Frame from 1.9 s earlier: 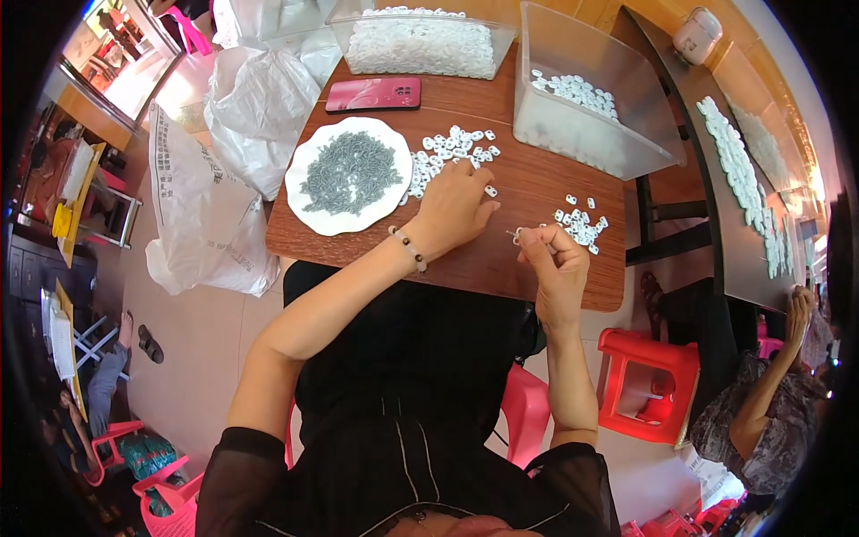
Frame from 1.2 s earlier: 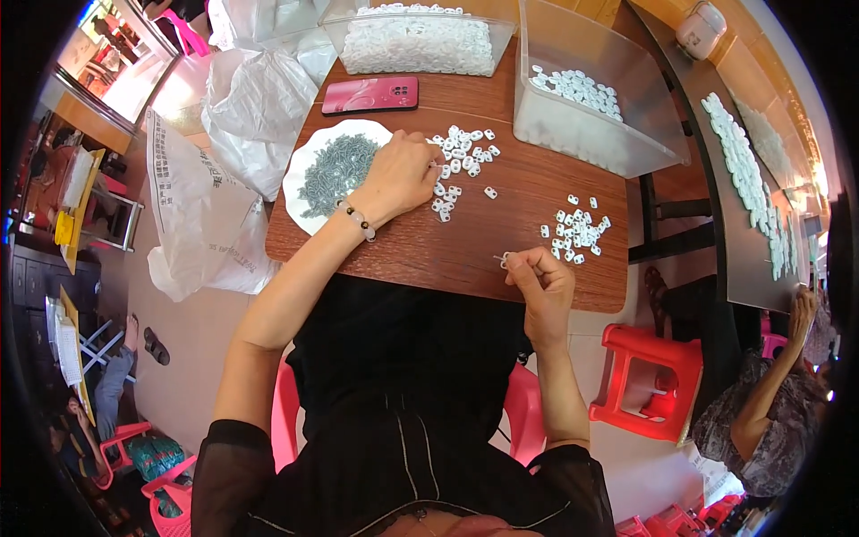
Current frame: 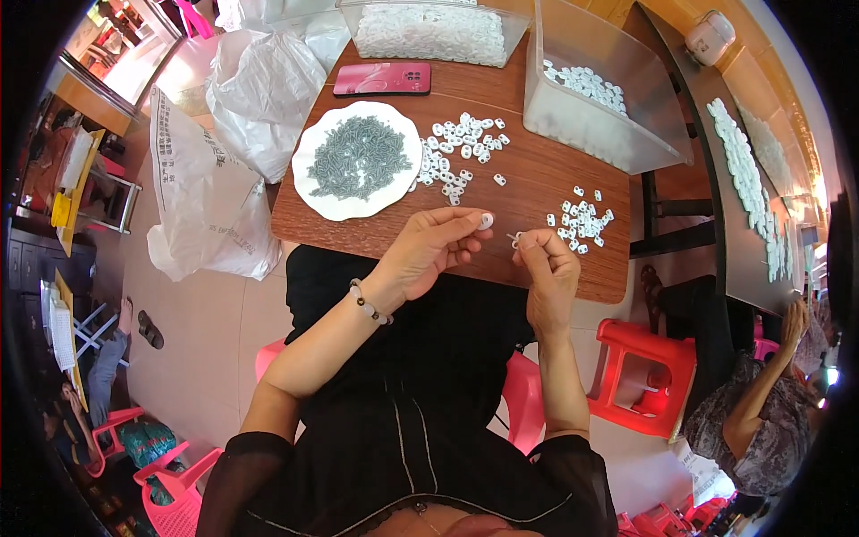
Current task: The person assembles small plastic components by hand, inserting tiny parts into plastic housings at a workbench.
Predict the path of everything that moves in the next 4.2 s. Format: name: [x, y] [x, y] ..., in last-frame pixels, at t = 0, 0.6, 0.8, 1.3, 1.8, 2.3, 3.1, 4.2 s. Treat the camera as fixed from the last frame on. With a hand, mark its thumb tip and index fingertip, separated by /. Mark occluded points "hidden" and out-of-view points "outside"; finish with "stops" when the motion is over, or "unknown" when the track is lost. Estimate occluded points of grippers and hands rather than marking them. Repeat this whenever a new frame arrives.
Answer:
white plastic insert: [518, 240] [499, 232] [494, 231] [495, 234] [491, 242] [489, 242] [481, 244] [486, 254]
white oval plastic housing: [486, 220] [493, 241] [489, 239] [480, 225] [471, 229] [475, 232] [477, 240] [491, 246]
tiny metal spring: [510, 236] [499, 233] [496, 232] [488, 230] [483, 237] [483, 237] hidden hidden
left hand: [476, 216]/[488, 218] [487, 233]/[492, 239] [485, 236]/[491, 240] [473, 224]/[481, 221] [464, 225]/[473, 226] [469, 229]/[475, 229] [477, 239]/[479, 239] [478, 241]/[485, 255]
right hand: [528, 238]/[520, 244] [508, 231]/[498, 238] [503, 231]/[495, 236] [503, 233]/[496, 238] [498, 237]/[500, 250] [495, 238]/[498, 251] [489, 242]/[489, 250] [493, 253]/[473, 231]

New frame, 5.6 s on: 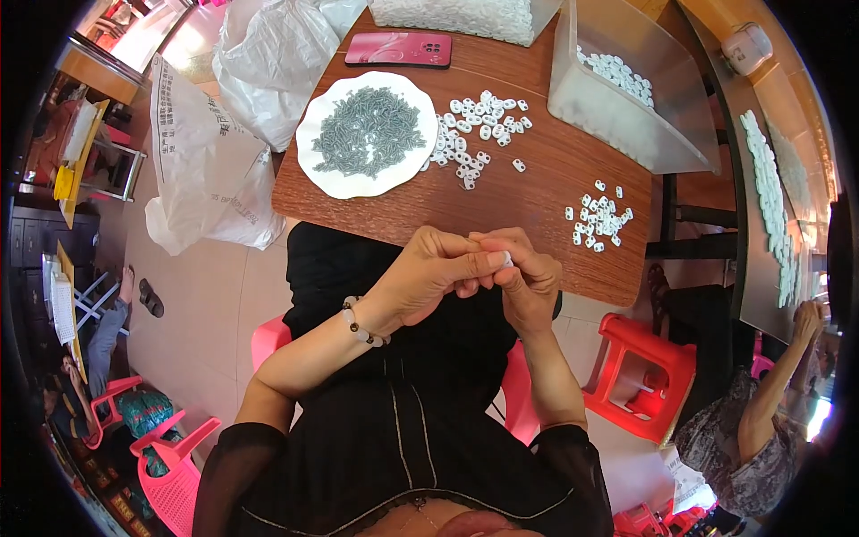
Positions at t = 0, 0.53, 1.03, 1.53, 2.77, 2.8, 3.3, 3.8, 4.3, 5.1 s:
white plastic insert: [507, 263] [512, 235] [514, 227] [517, 219] hidden hidden hidden hidden hidden hidden
white oval plastic housing: [507, 258] [515, 230] [516, 223] [517, 214] hidden hidden hidden hidden hidden hidden
white plastic insert: hidden hidden hidden hidden [469, 168] [471, 169] [487, 174] [491, 207] [498, 215] [510, 229]
left hand: [497, 256]/[496, 274] [498, 224]/[508, 245] [501, 217]/[510, 236] [497, 215]/[504, 237] [461, 223]/[473, 237] [463, 225]/[473, 236] [462, 195]/[462, 182] [463, 198]/[460, 196] [471, 223]/[474, 234] [480, 228]/[480, 237]
right hand: [502, 274]/[483, 242] [530, 243]/[497, 209] [532, 235]/[503, 199] [530, 216]/[509, 197] [483, 181]/[477, 170] [484, 180]/[478, 169] [494, 177]/[496, 167] [488, 213]/[490, 200] [485, 234]/[487, 230] [511, 231]/[505, 225]

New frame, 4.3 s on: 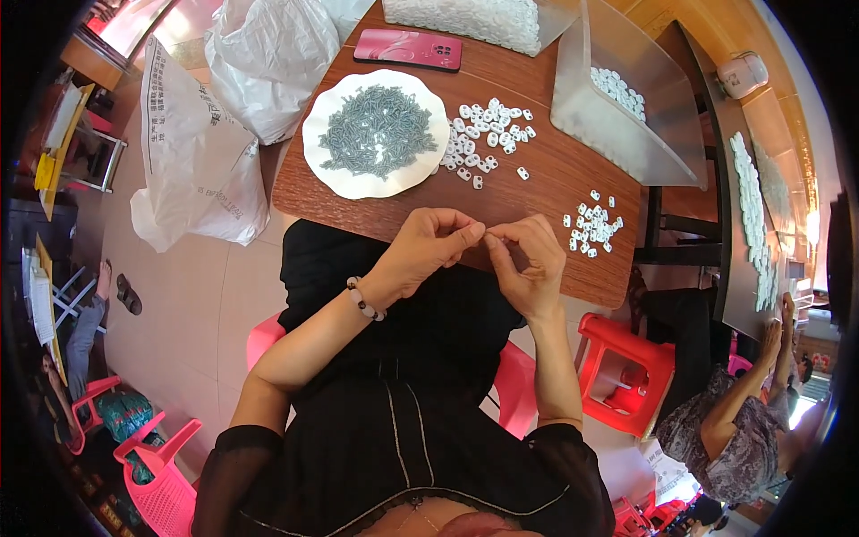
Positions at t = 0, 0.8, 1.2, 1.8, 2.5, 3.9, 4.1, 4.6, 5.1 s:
white plastic insert: [504, 220] [515, 235] [503, 246] [506, 250] [501, 253] [504, 250] [515, 247] stops
tiny metal spring: hidden hidden [495, 243] [497, 248] [495, 250] [495, 248] [506, 245] [515, 248] [512, 248]
left hand: [481, 228]/[481, 238] [489, 233]/[487, 241] [492, 239]/[487, 244] [490, 245]/[486, 248] [491, 248]/[485, 252] [487, 240]/[486, 245] [482, 220]/[485, 225] [510, 245]/[505, 245] [509, 246]/[504, 248]
right hand: [494, 239]/[497, 235] [517, 236]/[510, 230] [510, 247]/[502, 242] [513, 250]/[506, 256] [506, 252]/[504, 261] [509, 250]/[504, 255] [520, 248]/[513, 253] [530, 250]/[523, 253] [523, 253]/[516, 256]

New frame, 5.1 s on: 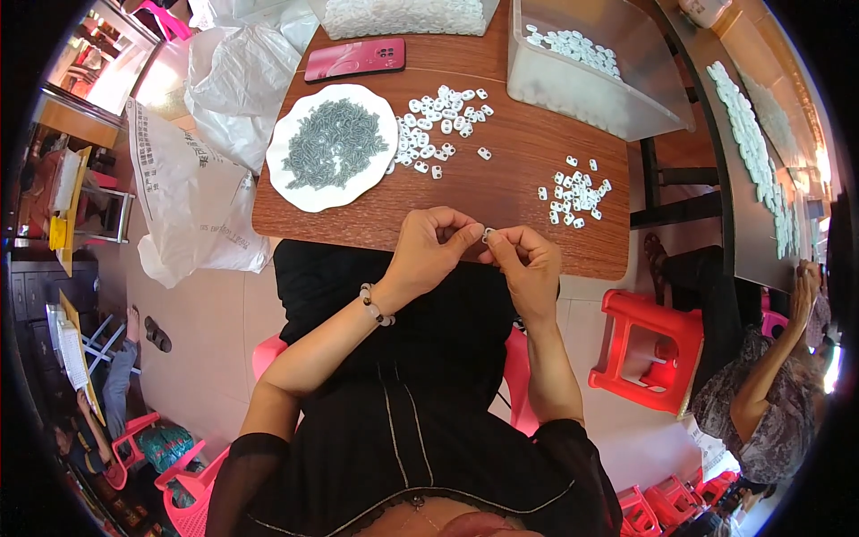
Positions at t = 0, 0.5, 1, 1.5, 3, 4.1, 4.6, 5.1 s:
white plastic insert: [489, 235] [491, 233] [491, 235] [487, 234] [491, 239] [482, 246] [474, 249] [469, 255]
white oval plastic housing: hidden hidden hidden hidden [469, 231] [467, 236] [465, 241] [464, 248]
left hand: [479, 230]/[477, 234] [452, 198]/[460, 190] [455, 108]/[451, 104] [458, 131]/[460, 117] [456, 227]/[473, 225] [459, 236]/[471, 233] [462, 244]/[470, 240] [457, 248]/[467, 247]
right hand: [494, 235]/[489, 240] [498, 233]/[493, 238] [497, 236]/[494, 241] [494, 235]/[489, 240] [496, 240]/[495, 248] [488, 245]/[490, 258] [479, 249]/[482, 261] [471, 257]/[476, 252]

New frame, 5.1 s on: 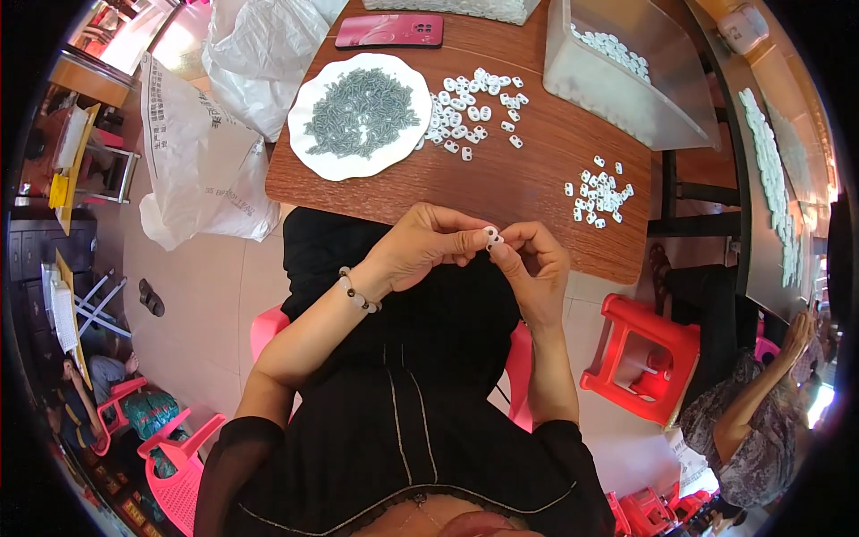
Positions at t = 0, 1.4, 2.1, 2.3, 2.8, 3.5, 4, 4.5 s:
white plastic insert: [494, 242] [513, 234] [511, 229] [512, 229] [514, 231] [513, 246] [516, 259] [514, 263]
white oval plastic housing: [490, 234] [512, 224] [508, 222] [505, 219] [510, 225] [512, 234] [517, 250] [515, 254]
left hand: [483, 233]/[492, 234] [497, 219]/[508, 235] [496, 221]/[509, 229] [496, 219]/[507, 228] [499, 225]/[509, 237] [499, 231]/[510, 246] [504, 246]/[511, 266] [507, 251]/[513, 269]
right hand: [496, 244]/[501, 240] [514, 236]/[519, 217] [515, 233]/[516, 239] [517, 233]/[516, 238] [519, 236]/[519, 241] [512, 250]/[526, 221] [516, 271]/[503, 224] [515, 275]/[497, 234]

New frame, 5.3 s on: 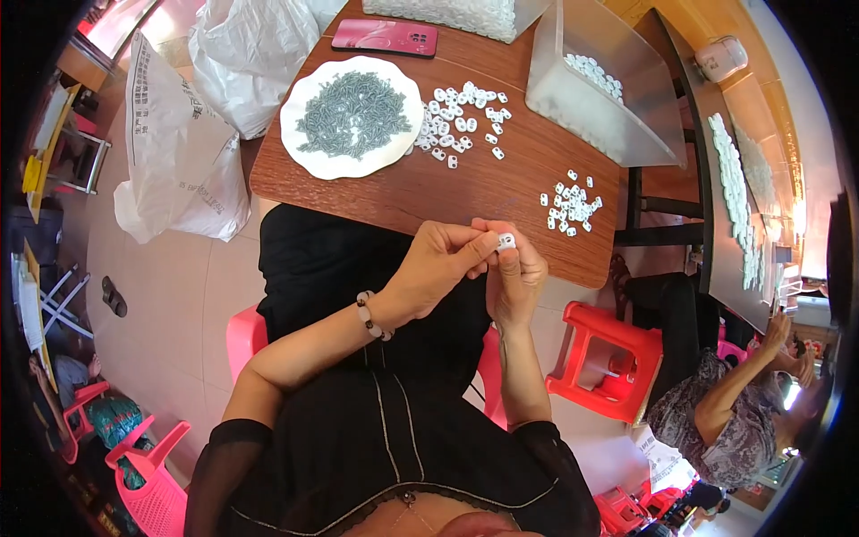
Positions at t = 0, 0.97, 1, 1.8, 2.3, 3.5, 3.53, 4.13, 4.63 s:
white plastic insert: [506, 244] [498, 223] [497, 222] hidden hidden hidden hidden hidden hidden
white oval plastic housing: [506, 239] [498, 219] [497, 218] hidden hidden hidden hidden hidden hidden
left hand: [494, 240]/[501, 255] [488, 217]/[492, 242] [487, 216]/[491, 241] [437, 191]/[447, 213] [439, 195]/[448, 216] [433, 209]/[445, 224] [437, 214]/[448, 230] [436, 218]/[442, 223] [419, 214]/[422, 214]
right hand: [510, 253]/[488, 226] [500, 225]/[479, 210] [499, 222]/[477, 208] [635, 86]/[643, 86] [462, 157]/[465, 151] [452, 216]/[456, 207] [453, 221]/[458, 212] [466, 204]/[465, 197] [448, 158]/[450, 151]

